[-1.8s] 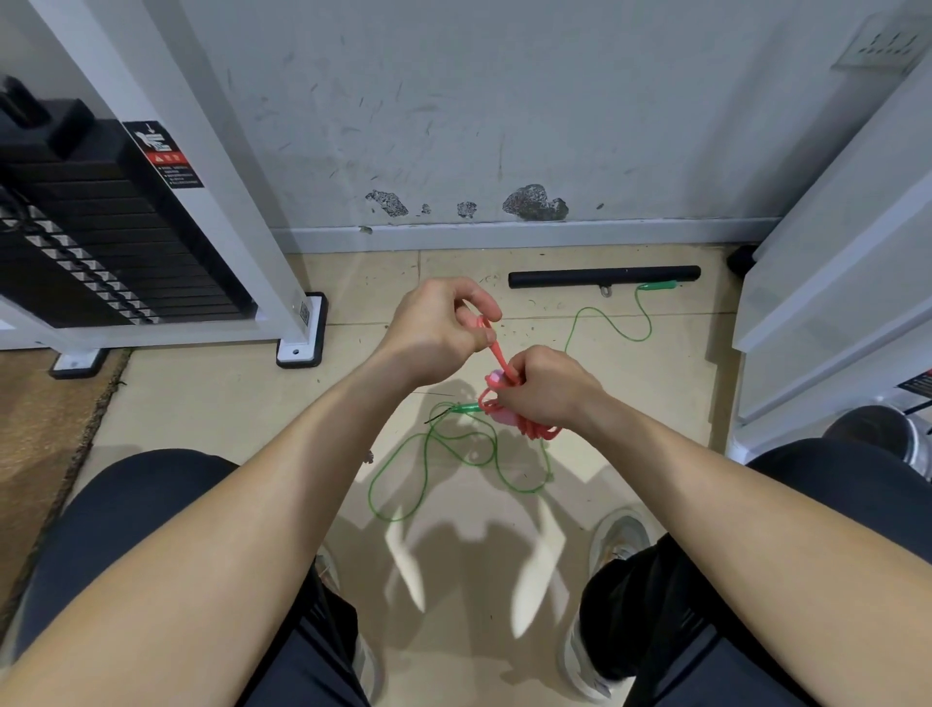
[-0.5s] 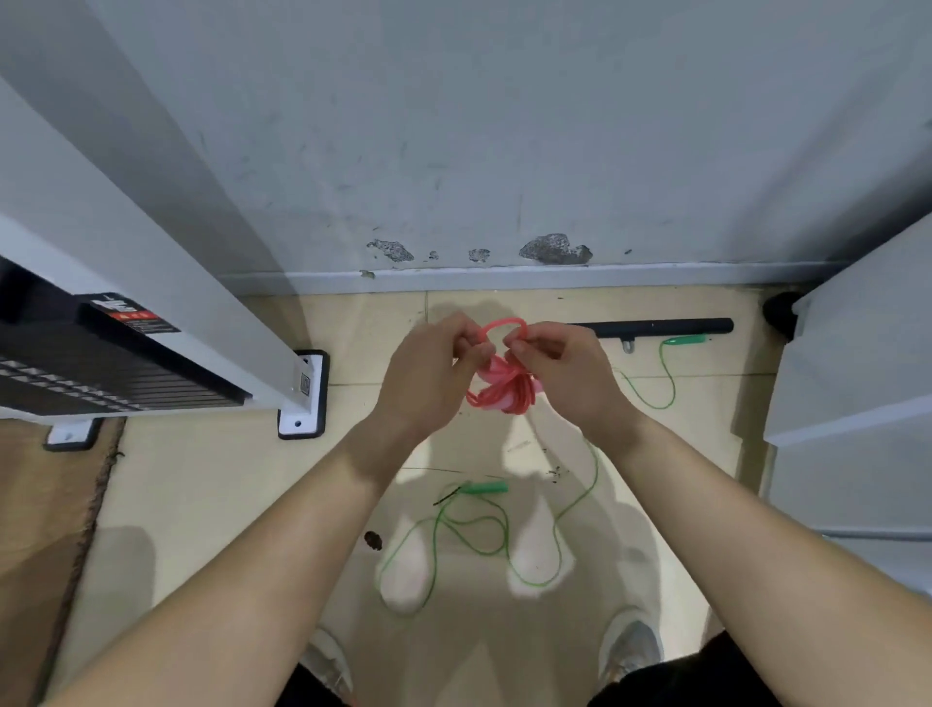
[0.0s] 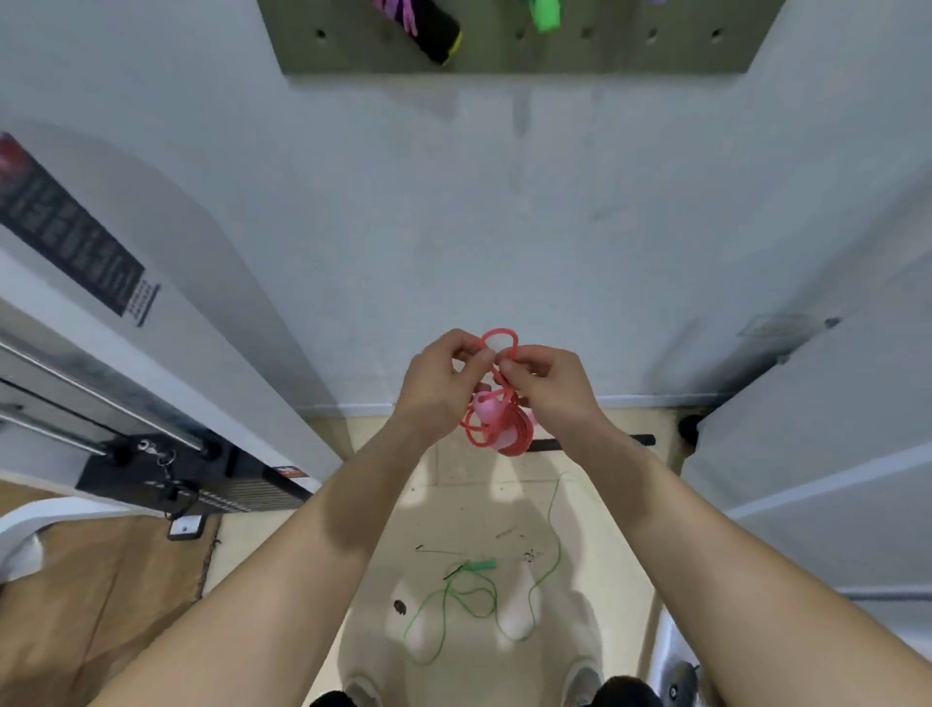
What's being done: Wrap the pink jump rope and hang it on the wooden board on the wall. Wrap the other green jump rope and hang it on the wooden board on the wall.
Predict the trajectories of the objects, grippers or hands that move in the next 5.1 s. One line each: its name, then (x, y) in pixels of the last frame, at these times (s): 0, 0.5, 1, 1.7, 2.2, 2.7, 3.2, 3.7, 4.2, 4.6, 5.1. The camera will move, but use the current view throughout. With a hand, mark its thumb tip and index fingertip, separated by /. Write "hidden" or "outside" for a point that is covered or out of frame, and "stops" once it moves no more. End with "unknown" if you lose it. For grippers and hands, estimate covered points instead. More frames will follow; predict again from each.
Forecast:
pink jump rope: (499, 415) (488, 269) (510, 62) outside outside outside outside outside hidden hidden hidden
left hand: (487, 349)/(488, 356) (394, 38)/(411, 87) outside unknown
right hand: (503, 362)/(492, 365) (484, 65)/(471, 80) outside unknown

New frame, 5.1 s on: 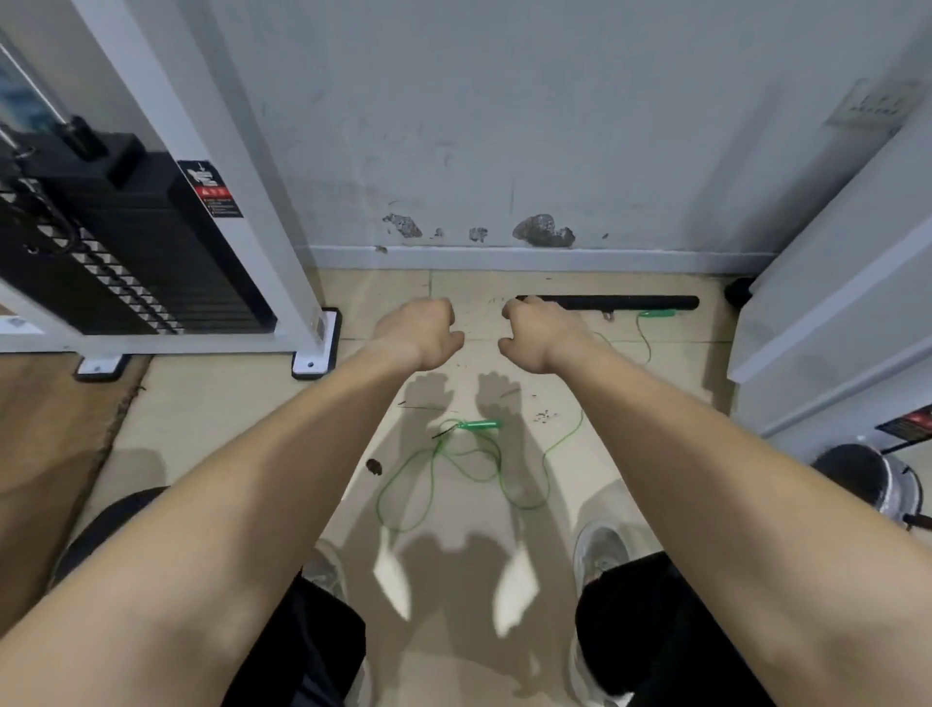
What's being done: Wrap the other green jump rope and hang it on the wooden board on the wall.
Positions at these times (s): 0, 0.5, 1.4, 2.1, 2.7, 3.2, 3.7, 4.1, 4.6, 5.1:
green jump rope: (478, 445) (478, 445) (478, 399) (505, 402) (550, 434) (553, 447) (487, 484) (492, 456) (499, 442) (492, 380)
left hand: (459, 331)/(448, 318) (443, 414)/(437, 406) (479, 412)/(471, 399) (376, 397)/(373, 428) (506, 391)/(490, 368) (537, 387)/(535, 384) (502, 453)/(495, 454) (432, 428)/(426, 433) (467, 414)/(467, 403) (487, 355)/(495, 371)
right hand: (504, 338)/(510, 313) (497, 410)/(496, 400) (478, 380)/(479, 380) (539, 339)/(556, 354) (568, 398)/(574, 406) (569, 396)/(575, 397) (481, 497)/(484, 490) (550, 412)/(546, 407) (554, 408)/(549, 394) (492, 393)/(480, 381)

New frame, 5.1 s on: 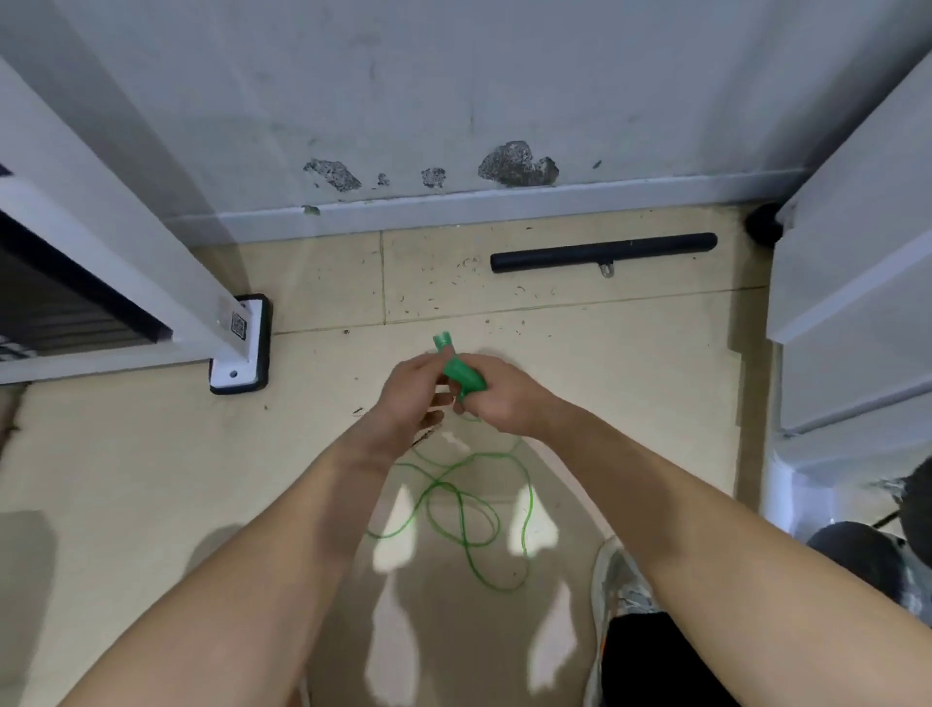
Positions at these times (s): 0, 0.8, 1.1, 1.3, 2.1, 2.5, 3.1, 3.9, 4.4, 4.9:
green jump rope: (462, 386) (398, 366) (409, 372) (407, 368) (409, 437) (399, 487) (375, 411) (410, 396) (398, 405) (404, 340)
left hand: (451, 349)/(465, 369) (385, 358)/(367, 332) (400, 330)/(391, 298) (396, 304)/(394, 320) (360, 312)/(410, 351) (409, 371)/(460, 418) (346, 313)/(386, 316) (371, 332)/(399, 286) (357, 334)/(375, 290) (382, 321)/(366, 293)
right hand: (463, 406)/(444, 390) (396, 336)/(405, 337) (397, 344)/(403, 349) (388, 337)/(405, 344) (407, 346)/(416, 404) (416, 369)/(438, 365) (429, 351)/(437, 379) (415, 361)/(401, 360) (399, 364)/(377, 369) (366, 381)/(395, 401)

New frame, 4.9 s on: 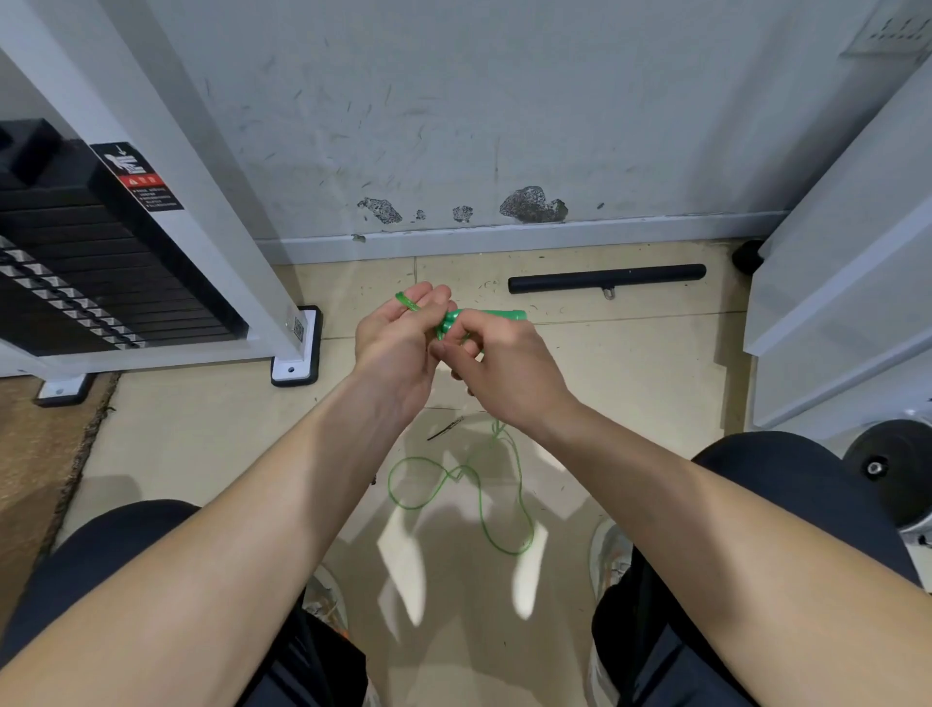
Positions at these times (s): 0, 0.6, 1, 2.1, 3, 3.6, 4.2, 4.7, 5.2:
green jump rope: (459, 319) (454, 312) (446, 398) (457, 343) (439, 295) (472, 404) (476, 396) (458, 329) (450, 326)
left hand: (446, 307)/(433, 292) (421, 296)/(431, 273) (435, 357)/(452, 331) (433, 331)/(430, 318) (416, 308)/(413, 305) (446, 382)/(456, 357) (450, 367)/(451, 355) (425, 333)/(419, 321) (433, 324)/(419, 326)
right hand: (437, 341)/(453, 356) (464, 349)/(466, 363) (468, 358)/(474, 383) (467, 354)/(462, 353) (465, 348)/(465, 374) (480, 348)/(477, 376) (475, 369)/(457, 377) (458, 378)/(431, 366) (464, 373)/(439, 371)

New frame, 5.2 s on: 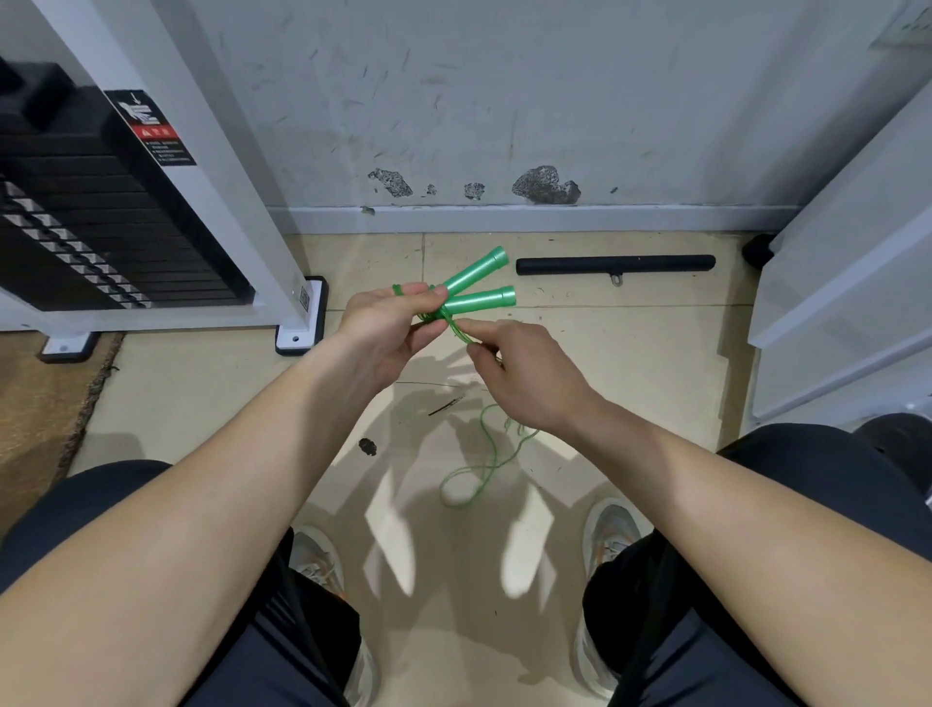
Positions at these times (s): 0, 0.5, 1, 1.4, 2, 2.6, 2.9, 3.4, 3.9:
green jump rope: (463, 294) (492, 363) (482, 367) (487, 375) (479, 323) (472, 297) (493, 347) (476, 344) (474, 324)
left hand: (445, 292)/(431, 294) (457, 352)/(471, 327) (462, 357)/(458, 333) (473, 361)/(471, 343) (458, 323)/(456, 316) (451, 298)/(448, 298) (462, 344)/(473, 321) (470, 336)/(460, 317) (473, 308)/(473, 318)
right hand: (475, 341)/(449, 339) (499, 345)/(498, 355) (498, 345)/(482, 353) (492, 344)/(480, 351) (481, 344)/(479, 353) (482, 339)/(479, 362) (525, 347)/(520, 357) (497, 339)/(484, 344) (498, 335)/(472, 324)

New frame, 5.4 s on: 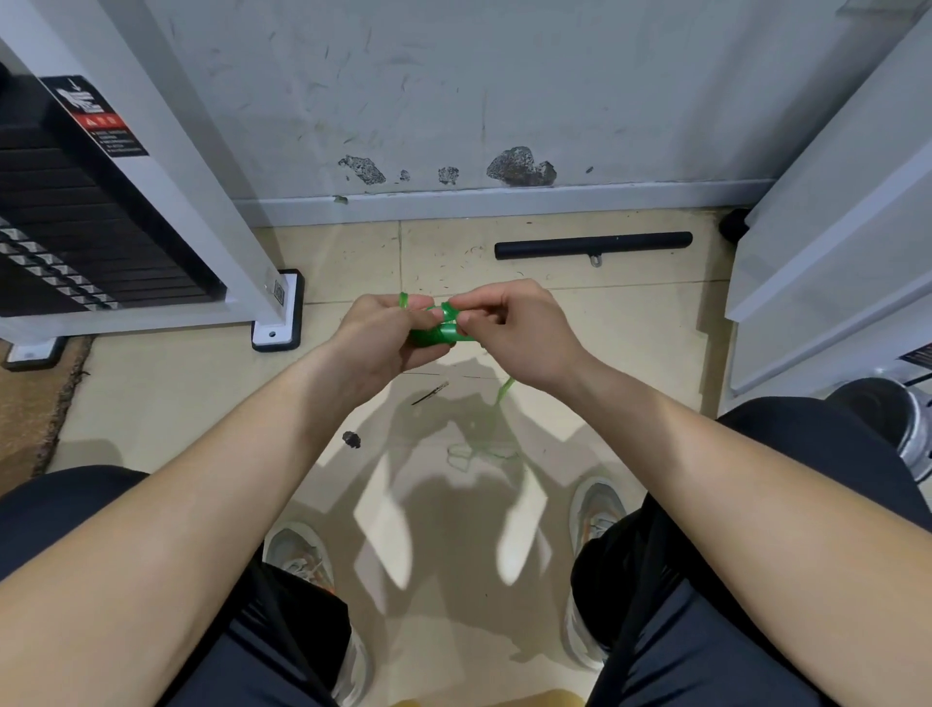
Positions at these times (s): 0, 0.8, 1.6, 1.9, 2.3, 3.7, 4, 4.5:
green jump rope: (443, 325) (432, 285) (440, 321) (437, 317) (430, 288) (443, 310) (435, 317) (427, 291)
left hand: (439, 319)/(437, 313) (422, 271)/(422, 277) (434, 304)/(415, 300) (440, 301)/(412, 301) (417, 275)/(403, 283) (446, 304)/(415, 286) (444, 288)/(416, 303) (424, 270)/(420, 284)
right hand: (466, 316)/(450, 304) (456, 314)/(461, 334) (464, 319)/(453, 334) (466, 319)/(434, 324) (447, 319)/(449, 325) (468, 313)/(459, 314) (464, 322)/(445, 313) (447, 320)/(452, 339)

